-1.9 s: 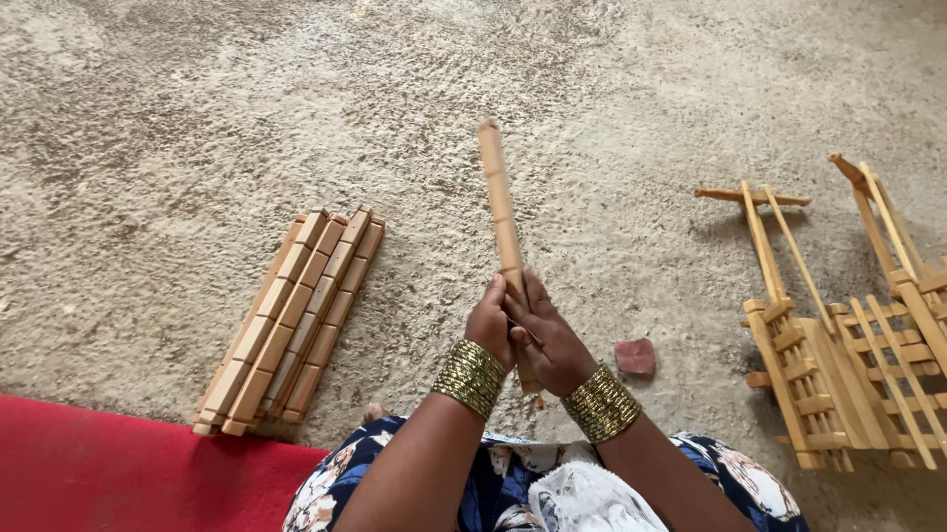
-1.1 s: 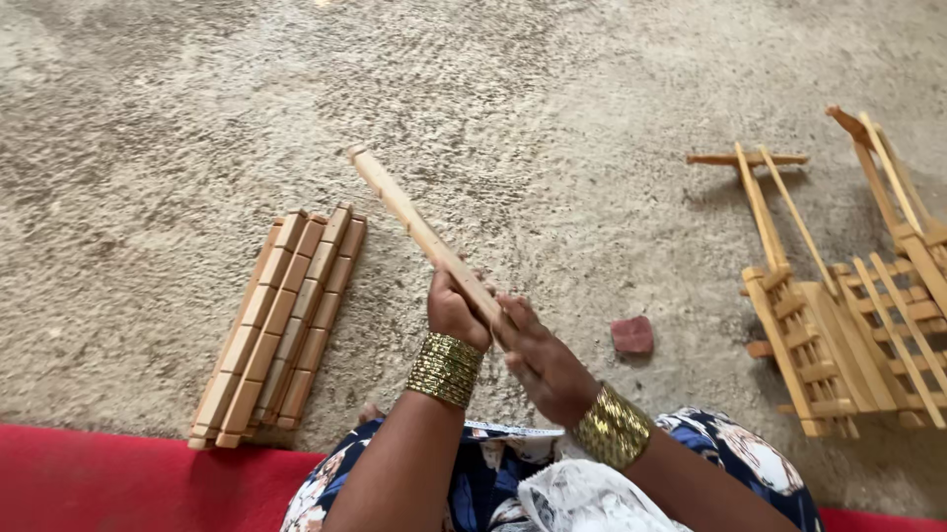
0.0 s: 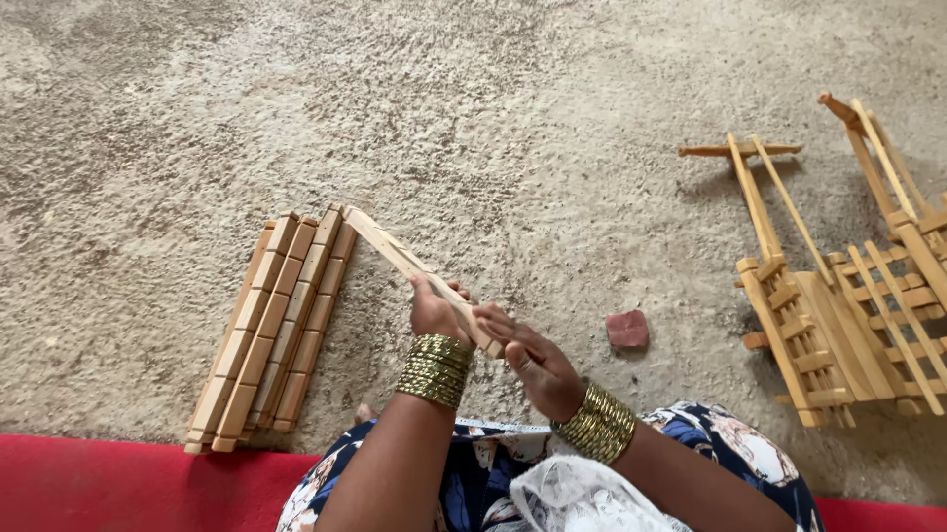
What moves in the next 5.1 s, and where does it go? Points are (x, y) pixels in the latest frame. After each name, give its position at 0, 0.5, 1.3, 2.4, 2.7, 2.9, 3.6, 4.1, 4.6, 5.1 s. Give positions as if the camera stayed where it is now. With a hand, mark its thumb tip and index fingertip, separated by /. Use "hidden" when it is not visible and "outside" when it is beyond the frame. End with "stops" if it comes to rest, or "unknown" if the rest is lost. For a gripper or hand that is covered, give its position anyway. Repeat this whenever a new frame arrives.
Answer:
notched wooden stick: (422, 281) (438, 282) (457, 278) (488, 290) (445, 265) (480, 263) (509, 310) (464, 285) (527, 316) (529, 310)
small sandpaper piece: hidden hidden (471, 318) (482, 300) (456, 330) (476, 308) (509, 279) (462, 317) (544, 245) (547, 241)
left hand: (411, 279)/(447, 285) (426, 281)/(457, 285) (443, 277)/(474, 283) (472, 289)/(499, 288) (439, 282)/(454, 268) (464, 289)/(477, 282) (498, 299)/(523, 310) (450, 273)/(479, 269) (519, 299)/(539, 328) (525, 298)/(537, 316)
right hand: (507, 347)/(477, 325) (521, 320)/(492, 310) (500, 351)/(473, 330) (499, 323)/(485, 304) (493, 352)/(461, 343) (499, 326)/(474, 320) (518, 295)/(502, 291) (492, 339)/(466, 332) (557, 271)/(533, 264) (565, 267)/(543, 254)

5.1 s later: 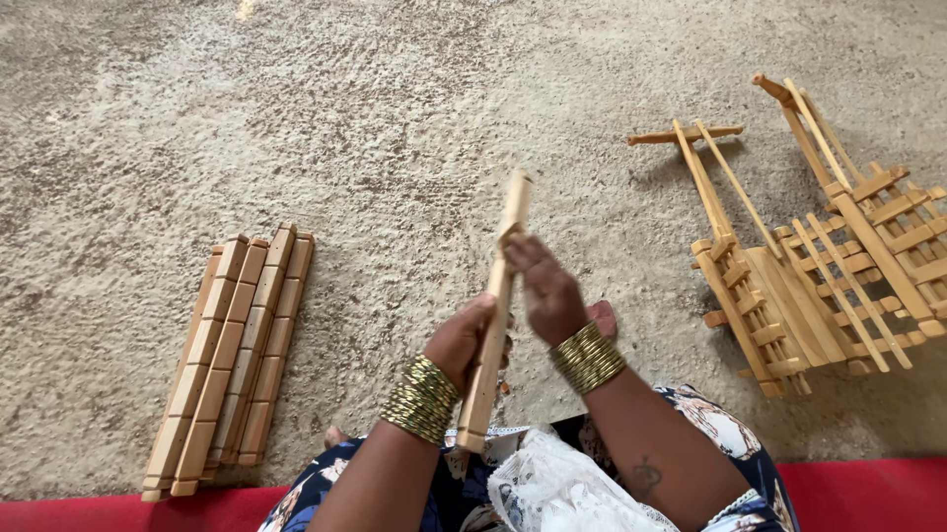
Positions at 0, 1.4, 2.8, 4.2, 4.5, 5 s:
notched wooden stick: (497, 310) (506, 335) (452, 293) (454, 286) (495, 300) (462, 290)
small sandpaper piece: (509, 239) (549, 228) (447, 279) (439, 304) (496, 258) (451, 285)
left hand: (492, 299)/(506, 315) (513, 360)/(516, 305) (443, 279)/(463, 282) (436, 268)/(471, 269) (500, 308)/(497, 277) (458, 291)/(465, 281)
right hand: (529, 264)/(506, 253) (552, 246)/(531, 234) (469, 305)/(446, 298) (471, 329)/(449, 327) (509, 271)/(494, 262) (467, 301)/(454, 298)

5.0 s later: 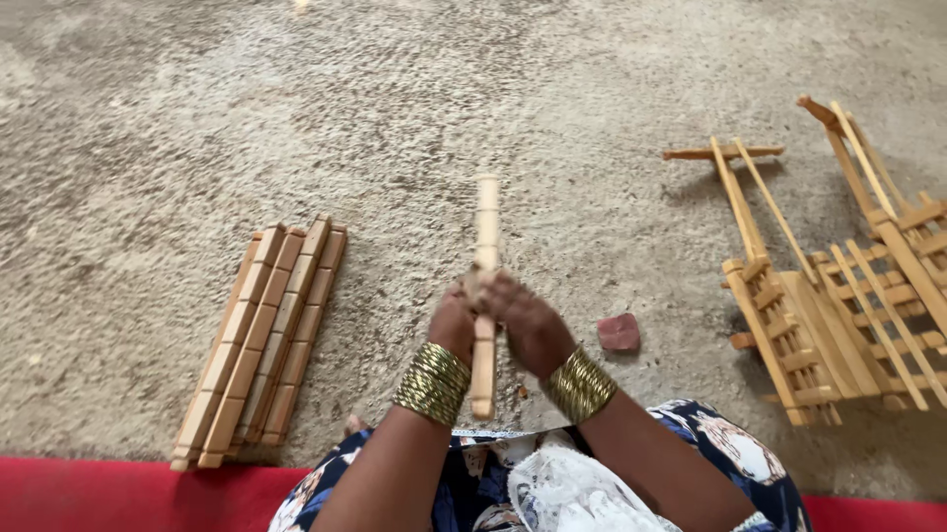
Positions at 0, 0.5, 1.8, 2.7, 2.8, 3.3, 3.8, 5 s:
notched wooden stick: (485, 293) (446, 292) (504, 304) (495, 308) (526, 322) (488, 273) (506, 258) (352, 305)
small sandpaper piece: (475, 287) (436, 324) (502, 259) (494, 258) (536, 240) hidden hidden hidden
left hand: (481, 294)/(489, 284) (435, 275)/(454, 279) (500, 289)/(518, 300) (511, 291)/(517, 267) (526, 332)/(537, 302) (493, 276)/(499, 287) (510, 250)/(520, 255) (368, 332)/(335, 324)
right hand: (490, 304)/(477, 300) (466, 347)/(443, 338) (517, 282)/(503, 267) (505, 278)/(491, 261) (544, 257)/(528, 244) (512, 307)/(492, 294) (524, 271)/(521, 242) (350, 326)/(331, 335)

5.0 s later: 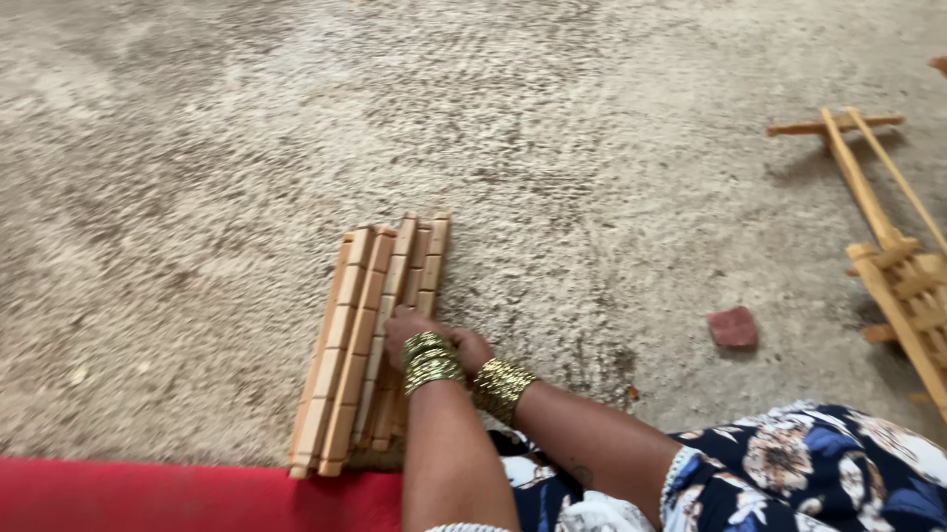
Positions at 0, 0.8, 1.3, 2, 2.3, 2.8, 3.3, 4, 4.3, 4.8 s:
small sandpaper piece: hidden (714, 320) (837, 332) (792, 334) (794, 334) (769, 360) (833, 368) (707, 369) (674, 323) (631, 263)
wooden toy bullock cart: (910, 288) (910, 288) (910, 288) (922, 318) (926, 321) (897, 334) (926, 314) (652, 306) (569, 296) (560, 276)
left hand: (444, 330)/(410, 322) (563, 321)/(557, 304) (702, 356)/(706, 348) (724, 365)/(728, 357) (723, 364)/(728, 356) (721, 366)/(725, 358) (724, 348)/(719, 344) (513, 309)/(517, 302) (490, 309)/(508, 312) (500, 288)/(517, 289)
right hand: (430, 325)/(412, 335) (654, 342)/(638, 326) (844, 353)/(853, 348) (806, 348)/(801, 344) (814, 347)/(805, 340) (801, 373)/(788, 375) (859, 388)/(843, 371) (728, 377)/(720, 379) (666, 330)/(658, 324) (648, 303)/(637, 264)

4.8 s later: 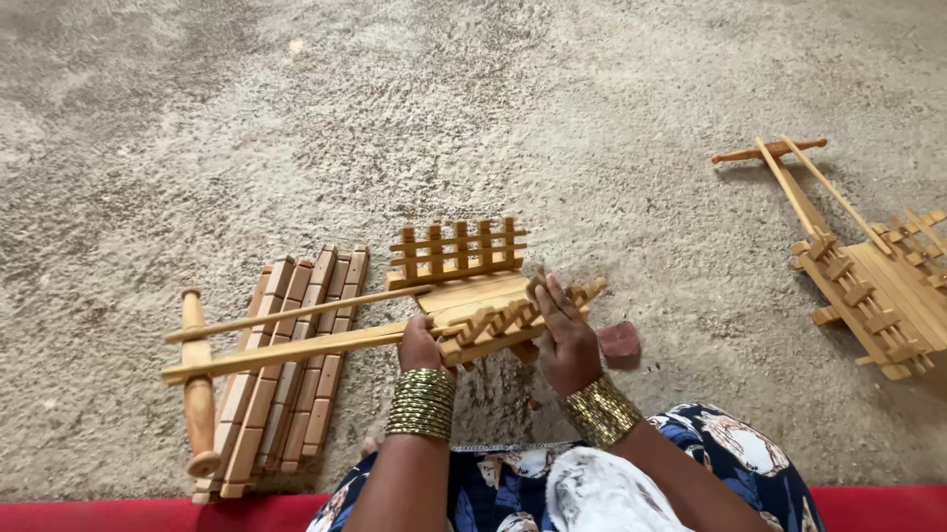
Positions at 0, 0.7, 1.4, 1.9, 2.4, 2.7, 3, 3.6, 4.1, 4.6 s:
small sandpaper piece: (537, 287) (549, 277) (502, 308) (512, 282) (505, 271) (494, 305) (500, 279) (507, 300) (499, 305) (500, 311)
wooden toy bullock cart: (473, 300) (463, 295) (467, 293) (467, 296) (469, 294) (473, 292) (468, 299) (469, 297) (465, 300) (457, 279)
left hand: (426, 315)/(443, 315) (408, 320)/(430, 315) (408, 321)/(435, 315) (415, 319)/(443, 313) (420, 319)/(445, 312) (420, 318)/(445, 309) (424, 317)/(448, 313) (423, 307)/(448, 298) (419, 311)/(446, 312) (414, 311)/(406, 305)
right hand: (555, 322)/(542, 287) (556, 313)/(546, 274) (520, 313)/(512, 306) (520, 306)/(515, 302) (520, 296)/(496, 276) (508, 323)/(485, 311) (524, 312)/(503, 281) (530, 325)/(510, 298) (523, 315)/(503, 306) (529, 309)/(507, 306)

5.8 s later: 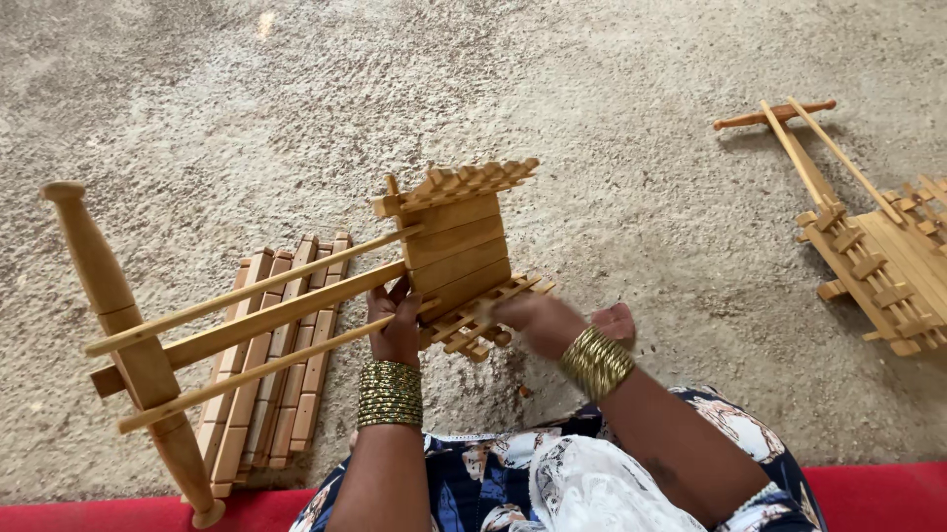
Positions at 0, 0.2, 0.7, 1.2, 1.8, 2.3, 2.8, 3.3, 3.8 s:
small sandpaper piece: (487, 309) (448, 336) (452, 333) (482, 310) (512, 288) (497, 300) (480, 312) (461, 327) (547, 249)
wooden toy bullock cart: (451, 251) (457, 251) (460, 252) (461, 251) (458, 252) (465, 252) (460, 250) (451, 254) (433, 267)
left hand: (416, 293)/(391, 261) (420, 296)/(394, 261) (423, 299)/(399, 256) (426, 295)/(403, 256) (424, 296)/(396, 257) (432, 298)/(404, 258) (428, 299)/(399, 259) (425, 293)/(397, 266) (406, 292)/(396, 288)
right hand: (496, 317)/(481, 316) (483, 338)/(449, 340) (493, 337)/(453, 343) (508, 303)/(498, 307) (518, 301)/(510, 293) (520, 296)/(513, 291) (480, 330)/(457, 325) (486, 321)/(471, 328) (567, 266)/(550, 255)

